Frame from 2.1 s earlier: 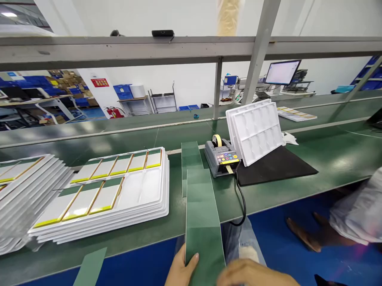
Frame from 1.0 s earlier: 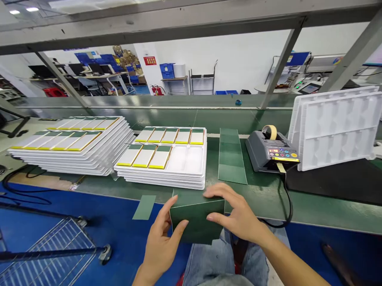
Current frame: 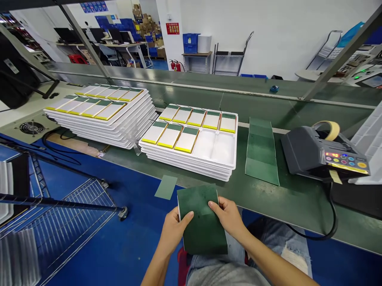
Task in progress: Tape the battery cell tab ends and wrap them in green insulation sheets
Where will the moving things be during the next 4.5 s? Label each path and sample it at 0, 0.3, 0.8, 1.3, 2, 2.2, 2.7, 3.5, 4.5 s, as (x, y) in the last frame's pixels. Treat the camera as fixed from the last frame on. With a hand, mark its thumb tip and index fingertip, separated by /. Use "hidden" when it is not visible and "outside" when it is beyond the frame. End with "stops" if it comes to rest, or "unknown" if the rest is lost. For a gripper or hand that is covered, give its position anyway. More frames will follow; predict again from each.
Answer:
white backing strip for green sheets: (202, 220) (195, 218) (188, 220) (187, 222) (186, 224) (186, 225) (185, 227) (185, 247) (222, 229)
left hand: (194, 210)/(195, 205) (186, 205)/(184, 214) (179, 197)/(170, 214) (167, 197)/(181, 206) (174, 212)/(178, 209) (176, 230)/(179, 228) (165, 226)/(174, 220) (178, 232)/(176, 246) (214, 216)/(207, 231)
right hand: (209, 201)/(212, 211) (200, 213)/(197, 212) (194, 206)/(191, 218) (194, 206)/(193, 220) (193, 220)/(194, 203) (194, 221)/(194, 203) (193, 223)/(187, 219) (192, 252)/(185, 244) (233, 220)/(226, 236)

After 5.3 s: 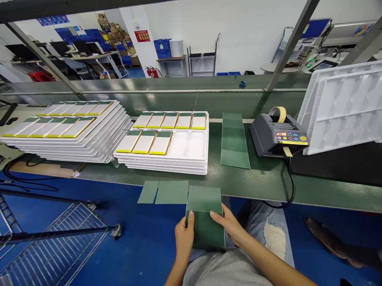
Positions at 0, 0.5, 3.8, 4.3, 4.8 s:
white backing strip for green sheets: (205, 222) (204, 232) (226, 269) (286, 250) (293, 256)
green insulation sheet: (204, 199) (204, 199) (212, 193) stops
green insulation sheet: hidden hidden (264, 255) (337, 227) (303, 206)
left hand: (192, 212)/(190, 229) (185, 237)/(191, 250) unknown
right hand: (211, 212)/(208, 202) (214, 238)/(207, 229) (254, 262)/(241, 251) (314, 225)/(300, 223) (289, 204)/(283, 209)

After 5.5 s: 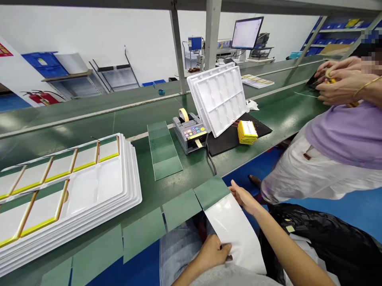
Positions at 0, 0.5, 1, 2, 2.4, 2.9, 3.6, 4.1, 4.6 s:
white backing strip for green sheets: (234, 234) (231, 271) (182, 219) (233, 173) (240, 177) (252, 187) (249, 195) (287, 199) hidden
small green insulation sheet: hidden hidden (243, 216) (267, 182) (275, 188) (266, 186) (270, 187) (271, 192) (264, 180)
green insulation sheet: hidden hidden (250, 255) (248, 206) (258, 213) (252, 214) (254, 212) (250, 208) (247, 197)
left hand: (231, 246)/(234, 253) (231, 233)/(234, 251) (157, 166)/(172, 166) (242, 195)/(260, 190) (247, 201)/(265, 197) (250, 204)/(258, 180) (253, 203)/(251, 177) (254, 201)/(263, 192) (264, 203)/(259, 205)
right hand: (231, 181)/(223, 192) (238, 202)/(228, 205) (246, 234)/(228, 217) (260, 199)/(249, 192) (270, 203)/(259, 193) (260, 197)/(252, 189) (266, 207)/(251, 192) (266, 202)/(261, 193) (264, 194)/(259, 197)

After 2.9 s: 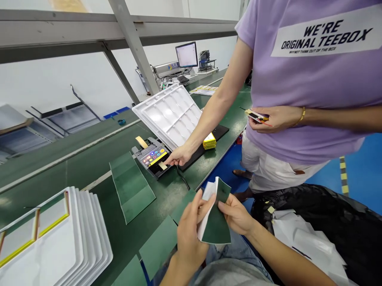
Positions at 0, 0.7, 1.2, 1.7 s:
white backing strip for green sheets: (208, 199) (207, 208) (244, 194) hidden
small green insulation sheet: (223, 191) (225, 190) (231, 193) (226, 183)
green insulation sheet: (216, 225) (214, 224) (217, 217) (219, 205)
left hand: (209, 217)/(204, 194) (213, 214)/(201, 192) (220, 208)/(224, 196) (233, 204)/(232, 207)
right hand: (219, 204)/(213, 199) (223, 213)/(213, 202) (228, 205)/(224, 197) (228, 196)/(228, 200)

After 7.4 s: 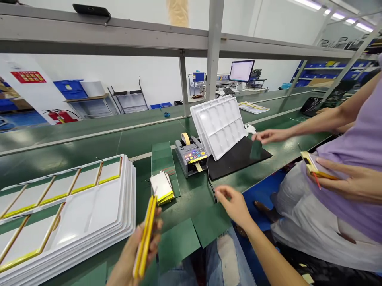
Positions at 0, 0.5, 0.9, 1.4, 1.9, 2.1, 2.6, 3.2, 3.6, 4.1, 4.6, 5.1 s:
silver battery cell with yellow edges: (145, 237) (156, 255) (165, 271) outside outside outside (183, 278) (186, 272) (184, 273) (186, 281) outside outside
piece of beige tape: (199, 167) (198, 167) (198, 168) (186, 240) (187, 248) (188, 247) (187, 241) (184, 254) (184, 257) (186, 263) (177, 257) (179, 259)
piece of beige tape: hidden (205, 180) (213, 160) (188, 200) (180, 214) (178, 216) (192, 219) (187, 214) (187, 214) (179, 211) (201, 260) (202, 260)
right hand: (217, 193)/(215, 194) (205, 178)/(207, 184) (199, 167)/(210, 163) (196, 233)/(190, 206) (193, 247)/(182, 220) (193, 250)/(181, 220) (197, 242)/(193, 220) (191, 251)/(190, 221) (195, 252)/(189, 222) (188, 266)/(182, 219) (198, 270)/(207, 250) (199, 273)/(205, 255)

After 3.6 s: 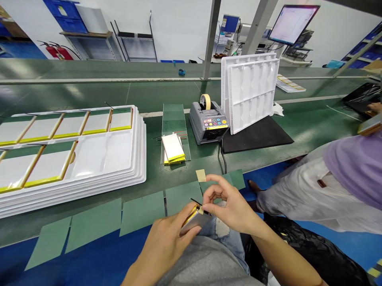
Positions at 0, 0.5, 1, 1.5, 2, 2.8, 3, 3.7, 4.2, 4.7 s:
silver battery cell with yellow edges: (194, 221) (195, 227) (182, 245) (183, 245) (185, 219) (190, 224) (194, 227) (233, 224) (245, 202) (246, 200)
piece of beige tape: (201, 211) (201, 216) (192, 209) (193, 211) (188, 204) (195, 214) (201, 222) (233, 197) hidden hidden
piece of beige tape: (201, 176) (193, 171) (212, 215) (212, 215) (203, 197) (205, 211) (210, 217) (245, 203) hidden hidden
left hand: (196, 228)/(198, 208) (198, 233)/(201, 212) (196, 233)/(196, 217) (194, 233)/(196, 221) (188, 220)/(184, 202) (190, 228)/(190, 210) (193, 234)/(196, 216) (237, 213)/(229, 200) (244, 195)/(238, 191) (244, 193)/(241, 190)
right hand: (205, 208)/(203, 182) (199, 218)/(194, 178) (208, 222)/(218, 209) (207, 224)/(214, 212) (206, 202)/(205, 200) (207, 212)/(210, 215) (208, 224)/(209, 212) (246, 208)/(240, 203) (248, 189)/(242, 187) (250, 182)/(242, 181)

